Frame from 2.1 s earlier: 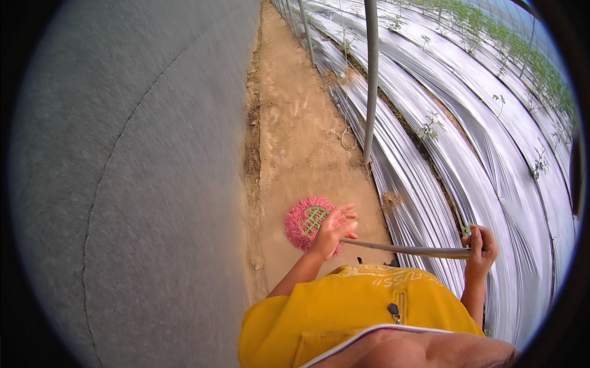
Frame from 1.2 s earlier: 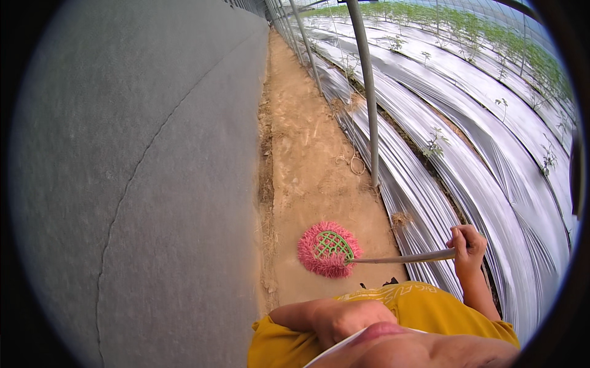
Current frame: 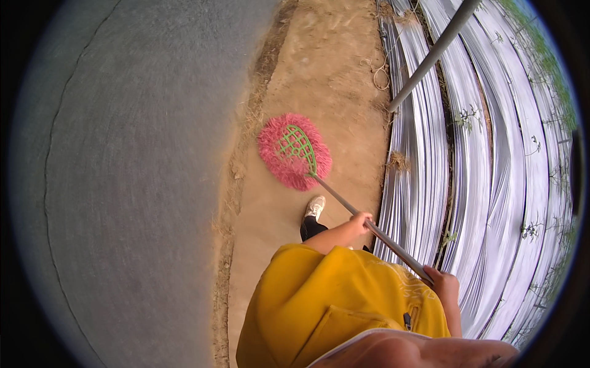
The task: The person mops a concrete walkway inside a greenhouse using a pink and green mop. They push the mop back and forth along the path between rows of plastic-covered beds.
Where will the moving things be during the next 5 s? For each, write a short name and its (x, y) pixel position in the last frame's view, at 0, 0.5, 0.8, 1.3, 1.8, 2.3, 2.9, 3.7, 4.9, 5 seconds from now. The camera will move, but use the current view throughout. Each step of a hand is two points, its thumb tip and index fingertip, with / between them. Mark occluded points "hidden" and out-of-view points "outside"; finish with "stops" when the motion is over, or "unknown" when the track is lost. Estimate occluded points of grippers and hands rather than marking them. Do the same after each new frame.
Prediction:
pink and green mop: (296, 150) (279, 98) (277, 115) (320, 82) (321, 88) (311, 69) (246, 58) (242, 70) (387, 84) (395, 95)
left hand: (370, 213)/(368, 214) (392, 176)/(390, 177) (371, 181)/(369, 182) (418, 183)/(414, 189) (366, 181)/(362, 184) (379, 179)/(374, 183) (309, 153)/(306, 153) (323, 178)/(319, 180) (403, 189)/(399, 191) (405, 189)/(401, 190)
right hand: (423, 280)/(428, 267) (475, 247)/(481, 224) (443, 226)/(445, 207) (471, 288)/(483, 266) (412, 251)/(421, 235) (421, 275)/(425, 257) (363, 222)/(366, 209) (390, 253)/(393, 251) (433, 301)/(448, 285) (441, 289)/(455, 273)

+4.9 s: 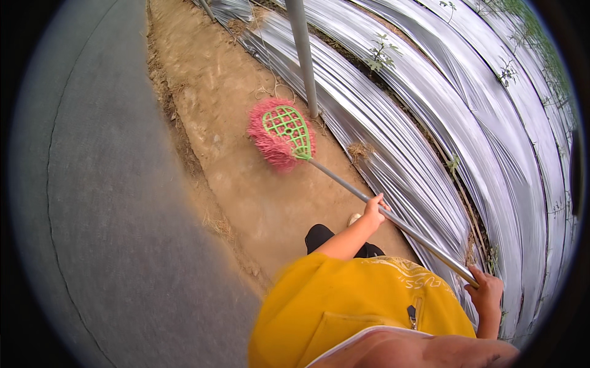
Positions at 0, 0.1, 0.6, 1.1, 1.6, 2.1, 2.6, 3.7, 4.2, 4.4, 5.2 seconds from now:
pink and green mop: (286, 132) (301, 132) (259, 108) (242, 91) (234, 73) (237, 62) (240, 72) (248, 106) (226, 126) (184, 138) (199, 140)
thin beige rope: (281, 90) (281, 90) (281, 90) (281, 90) (251, 48) (251, 36) (245, 44) (233, 80) stops
left hand: (380, 193)/(378, 200) (382, 190)/(379, 196) (363, 176)/(359, 181) (334, 157)/(331, 162) (308, 128)/(305, 131) (302, 112)/(299, 115) (298, 122)/(295, 126) (364, 187)/(362, 191) (304, 181)/(301, 184) (276, 174)/(274, 178) (297, 167)/(296, 173)
right hand: (467, 288)/(472, 268) (466, 279)/(472, 258) (460, 265)/(466, 241) (422, 237)/(427, 209) (378, 187)/(384, 163) (358, 152)/(364, 133) (349, 156)/(355, 138) (462, 273)/(469, 266) (387, 221)/(391, 208) (368, 198)/(371, 187) (406, 157)/(407, 148)

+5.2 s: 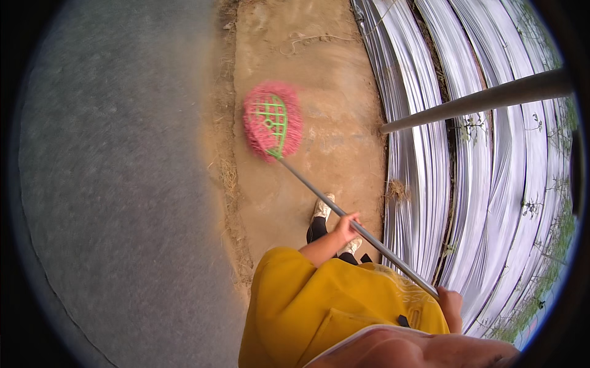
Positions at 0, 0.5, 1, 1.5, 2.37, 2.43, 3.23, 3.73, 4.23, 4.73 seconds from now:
pink and green mop: (272, 121) (251, 97) (332, 93) (318, 43) (268, 20) (271, 26) (229, 50) (228, 46) outside outside
thin beige rope: (322, 37) (322, 37) (322, 37) (322, 37) outside outside (284, 12) (284, 12) (284, 12) (278, 22)
left hand: (357, 212)/(353, 219) (375, 195)/(371, 201) (392, 175)/(386, 180) (413, 135)/(408, 139) (368, 92)/(363, 96) (365, 98)/(361, 103) (324, 107)/(321, 111) (320, 111)/(316, 115) (326, 72)/(321, 74) (361, 92)/(356, 92)
right hand: (433, 298)/(438, 293) (449, 295)/(452, 291) (460, 277)/(465, 264) (495, 245)/(501, 227) (495, 151)/(493, 131) (493, 148)/(491, 130) (449, 133)/(447, 124) (436, 154)/(437, 142) (429, 145)/(432, 137) (406, 211)/(420, 199)

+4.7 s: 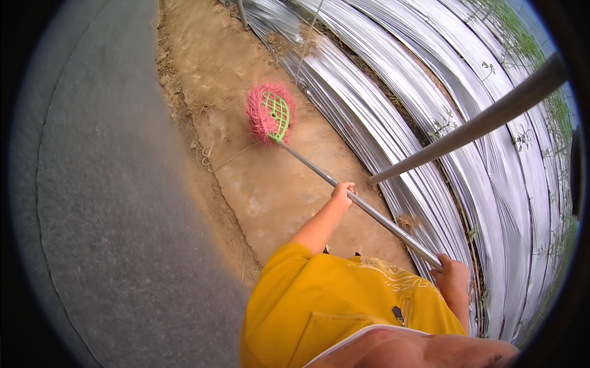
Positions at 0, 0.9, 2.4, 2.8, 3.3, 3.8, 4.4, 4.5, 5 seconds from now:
pink and green mop: (273, 114) (325, 154) (177, 133) (211, 135) (213, 124) (207, 115) (307, 102) (297, 94) (278, 72)
thin beige rope: (248, 148) (340, 184) (305, 162) stops
left hand: (352, 183)/(348, 185) (404, 225)/(398, 227) (272, 168)/(268, 172) (292, 173)/(290, 177) (304, 175)/(302, 178) (295, 171)/(292, 174) (361, 178)/(357, 180) (345, 167)/(341, 169) (345, 146)/(341, 148)
right hand: (435, 274)/(441, 261) (463, 328)/(475, 316) (372, 184)/(369, 170) (387, 181)/(383, 166) (405, 202)/(405, 189) (386, 212)/(389, 205) (428, 246)/(431, 239) (408, 228)/(412, 221) (416, 196)/(416, 188)

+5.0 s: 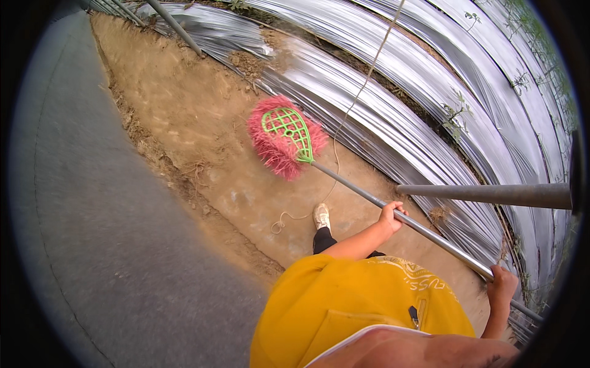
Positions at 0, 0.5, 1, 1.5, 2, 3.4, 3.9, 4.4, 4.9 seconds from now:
pink and green mop: (287, 132) (236, 112) (203, 120) (239, 90) (204, 79) (187, 74) (149, 131) (206, 100) (169, 168)
left hand: (396, 201)/(393, 204) (351, 163)/(347, 167) (308, 152)/(305, 155) (331, 129)/(328, 133) (314, 104)/(311, 107) (271, 89)/(270, 93) (245, 143)/(245, 147) (323, 116)/(322, 122) (255, 170)/(254, 176)
right hand: (490, 274)/(491, 270) (454, 238)/(458, 225) (415, 206)/(416, 192) (437, 186)/(437, 168) (426, 120)/(423, 105) (337, 72)/(337, 60) (332, 140)/(333, 130) (436, 168)/(432, 141) (317, 160)/(303, 146)

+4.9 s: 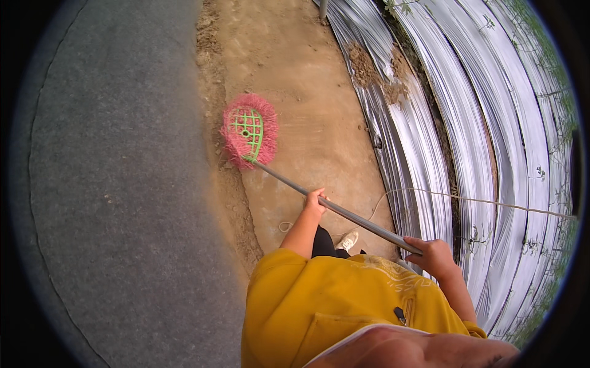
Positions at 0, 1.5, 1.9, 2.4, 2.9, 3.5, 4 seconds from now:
pink and green mop: (248, 132) (325, 152) (245, 183) (260, 177) (284, 111) (235, 105) (250, 86)
left hand: (324, 187)/(320, 192) (419, 229)/(414, 232) (353, 228)/(350, 233) (345, 220)/(342, 224) (389, 184)/(383, 189) (334, 149)/(329, 154) (321, 129)/(318, 136)
right hand: (414, 260)/(413, 242) (488, 324)/(494, 313) (446, 303)/(448, 294) (437, 290)/(439, 278) (467, 297)/(474, 280) (444, 223)/(440, 201) (413, 184)/(406, 163)

